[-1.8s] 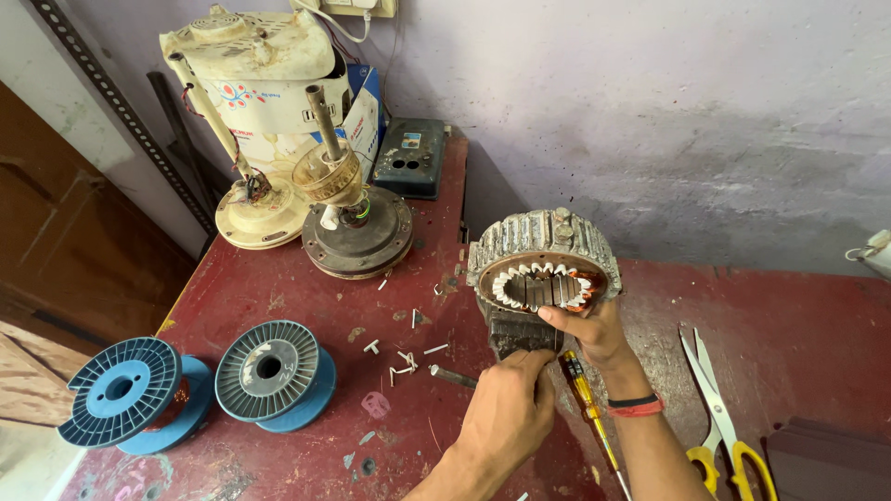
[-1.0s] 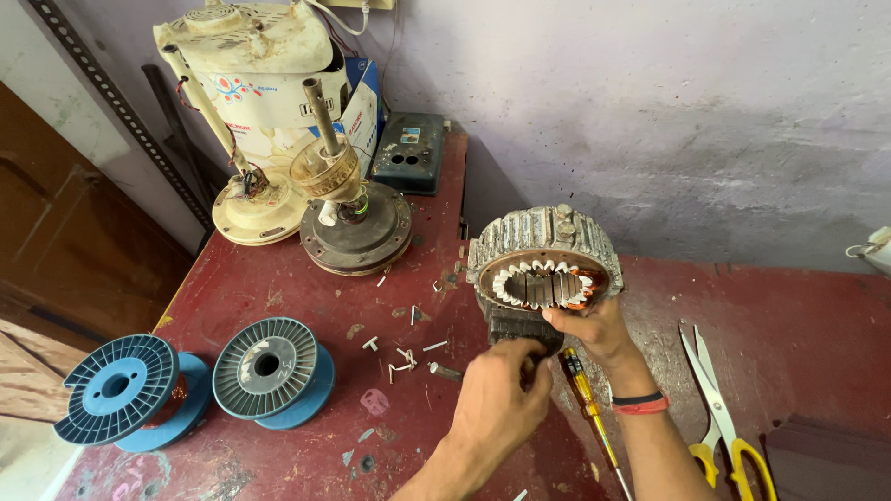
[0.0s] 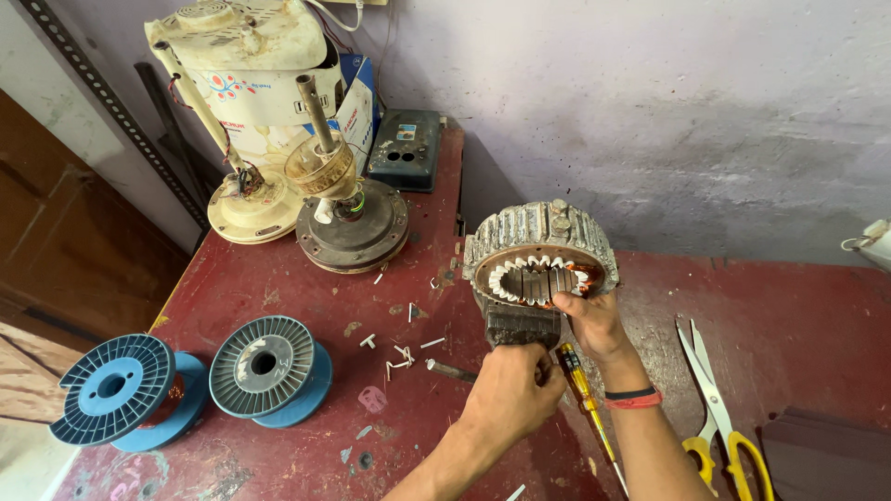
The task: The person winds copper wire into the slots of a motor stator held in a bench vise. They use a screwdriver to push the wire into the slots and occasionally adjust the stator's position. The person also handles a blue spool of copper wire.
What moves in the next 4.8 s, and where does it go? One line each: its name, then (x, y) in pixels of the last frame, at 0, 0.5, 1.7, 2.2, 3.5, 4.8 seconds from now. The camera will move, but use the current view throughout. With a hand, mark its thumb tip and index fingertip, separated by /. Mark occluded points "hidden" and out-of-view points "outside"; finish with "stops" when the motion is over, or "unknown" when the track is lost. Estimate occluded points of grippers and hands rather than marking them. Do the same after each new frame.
thin copper wire strand: (554, 345) (553, 349) hidden hidden hidden (553, 325)
left hand: (555, 372)/(539, 380) (559, 364)/(541, 373) (523, 303)/(518, 321) (525, 307)/(519, 327) (519, 330)/(519, 351) (544, 361)/(544, 346)
right hand: (560, 298)/(553, 270) (541, 303)/(543, 271) (541, 311)/(542, 275) (547, 309)/(550, 265) (564, 374)/(584, 320) (516, 472)/(515, 460)

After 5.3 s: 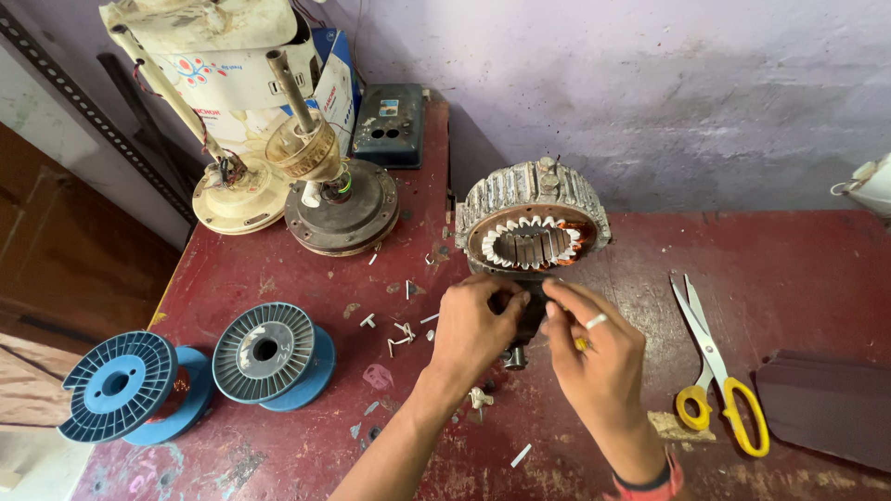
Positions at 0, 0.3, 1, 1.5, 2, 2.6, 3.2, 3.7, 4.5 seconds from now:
thin copper wire strand: (526, 271) (520, 262) hidden hidden hidden (524, 283) (543, 279) (548, 279) (551, 287)
left hand: (522, 295)/(513, 289) (518, 291)/(514, 286) (411, 182)/(452, 188) (470, 153)/(508, 214) (469, 161)/(501, 212) (474, 163)/(514, 206) (476, 168)/(519, 196) (485, 175)/(526, 195) (480, 204)/(504, 201)
right hand: (554, 311)/(550, 286) (553, 275)/(536, 240) (535, 272)/(525, 240) (534, 266)/(528, 239) (535, 291)/(539, 260) (535, 305)/(548, 298) (535, 300)/(531, 306) (547, 300)/(540, 304) (549, 312)/(543, 319)

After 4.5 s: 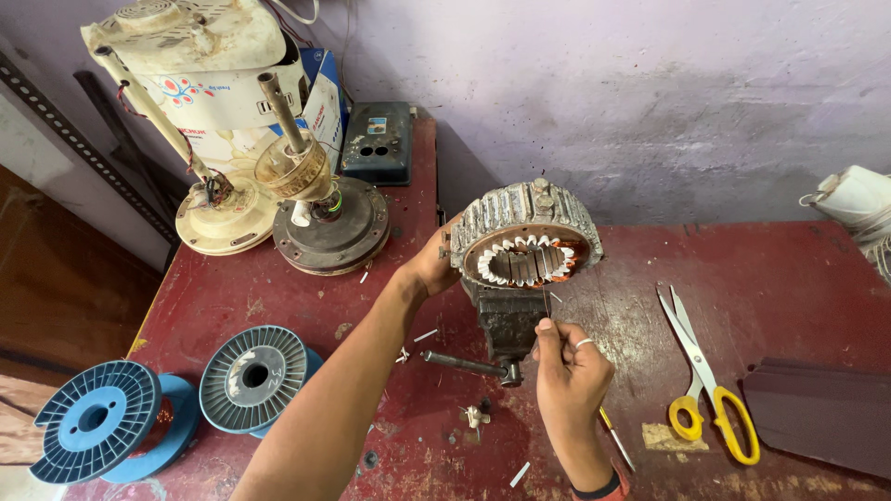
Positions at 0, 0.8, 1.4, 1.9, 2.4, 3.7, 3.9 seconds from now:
thin copper wire strand: (544, 301) (541, 304) (547, 304) (546, 329) hidden hidden hidden
left hand: (471, 219)/(493, 216) (518, 296)/(511, 246) (516, 294)/(513, 255) (513, 296)/(511, 254) (510, 296)/(508, 250) (512, 296)/(509, 248) (510, 296)/(503, 245)
right hand: (544, 325)/(537, 332) (537, 327)/(528, 332) (547, 326)/(539, 334) (544, 356)/(538, 376) (565, 314)/(621, 252) (535, 291)/(535, 246) (534, 290)/(532, 249)

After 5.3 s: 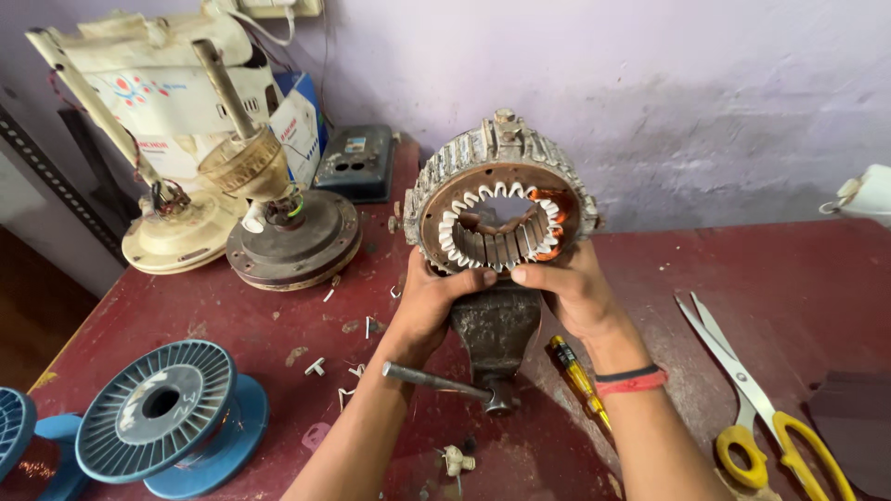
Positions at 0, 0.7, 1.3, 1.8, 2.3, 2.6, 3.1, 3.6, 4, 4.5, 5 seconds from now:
small blue spool of copper wire with a grey ribbed top: (173, 420) (173, 420) (173, 420) (173, 420) (186, 429) (148, 410) (116, 439) outside outside outside (152, 269)
thin copper wire strand: hidden hidden hidden hidden hidden hidden hidden hidden hidden outside (361, 458)
left hand: (490, 278)/(476, 230) (494, 283)/(481, 231) (442, 256)/(386, 176) (127, 234)/(50, 206) (240, 356)/(246, 341) (167, 313)/(178, 302) outside unknown
right hand: (520, 272)/(514, 221) (528, 278)/(513, 235) (703, 145)/(650, 148) outside outside outside outside/(447, 372) outside/(238, 435) outside/(277, 436) outside outside/(261, 289)

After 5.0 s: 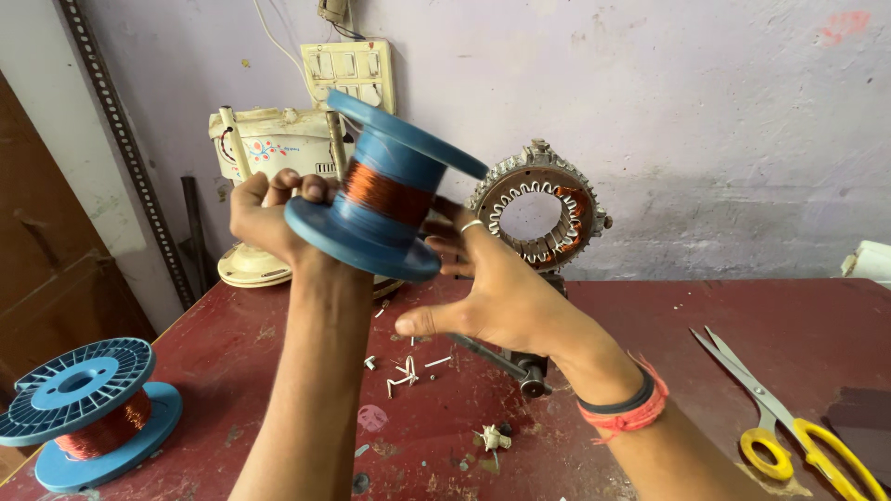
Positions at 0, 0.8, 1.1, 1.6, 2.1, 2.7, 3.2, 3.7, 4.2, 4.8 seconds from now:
small blue spool of copper wire with a grey ribbed top: (387, 188) (345, 294) (345, 244) (324, 275) (313, 258) (284, 342) (309, 350) stops
thin copper wire strand: (472, 272) (577, 180) (637, 107) hidden hidden hidden (552, 247) (547, 263) (541, 274) (541, 273)
left hand: (262, 183)/(283, 192) (352, 164)/(327, 198) (268, 143)/(277, 172) (292, 174)/(291, 190) (225, 174)/(250, 201) (319, 274)/(280, 275) (361, 274)/(337, 277) (537, 243)/(530, 238) (495, 216)/(495, 214) (329, 179)/(334, 185)
right hand: (400, 327)/(424, 208) (597, 171)/(601, 161) (739, 106)/(751, 110) outside/(876, 190) outside/(876, 195) (807, 121)/(789, 166) (569, 247)/(568, 262) (565, 267)/(586, 270) (551, 278)/(588, 288) (554, 276)/(585, 287)

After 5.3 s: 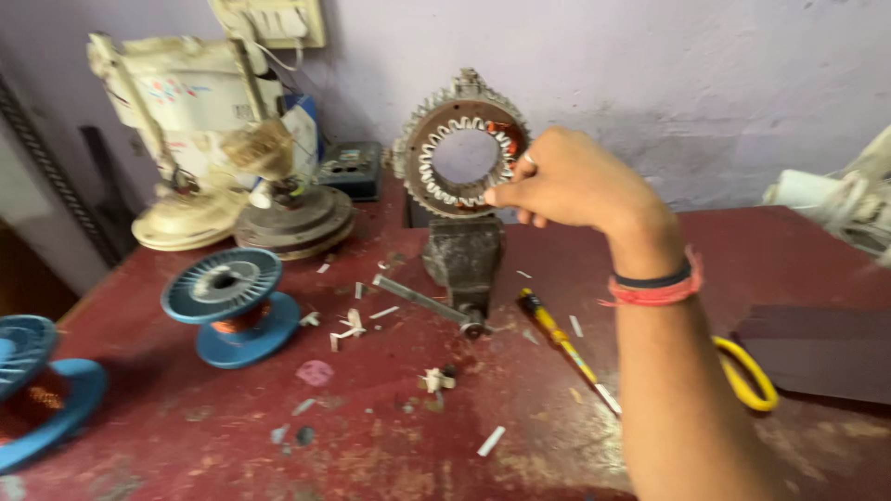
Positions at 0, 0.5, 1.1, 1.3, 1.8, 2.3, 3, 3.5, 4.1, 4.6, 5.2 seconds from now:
thin copper wire strand: (483, 199) (495, 205) (484, 214) (495, 228) (507, 233) (508, 215) (466, 219) (515, 228) (518, 262) (482, 299) (489, 303)
left hand: (217, 149)/(227, 156) (138, 62)/(166, 63) (471, 200)/(474, 181) (486, 224)/(500, 195) (491, 229)/(503, 211) (491, 230)/(503, 218) (410, 201)/(412, 152) (427, 215)/(451, 173) (451, 200)/(443, 179) (457, 216)/(450, 183) (463, 206)/(449, 182)
right hand: (489, 196)/(518, 213) (507, 202)/(527, 212) (495, 227)/(533, 230) (496, 248)/(536, 244) (515, 266)/(527, 268) (512, 206)/(516, 210) (467, 179)/(470, 176) (531, 179)/(543, 187) (552, 116)/(496, 130) (553, 128)/(498, 140) (578, 113)/(577, 137)

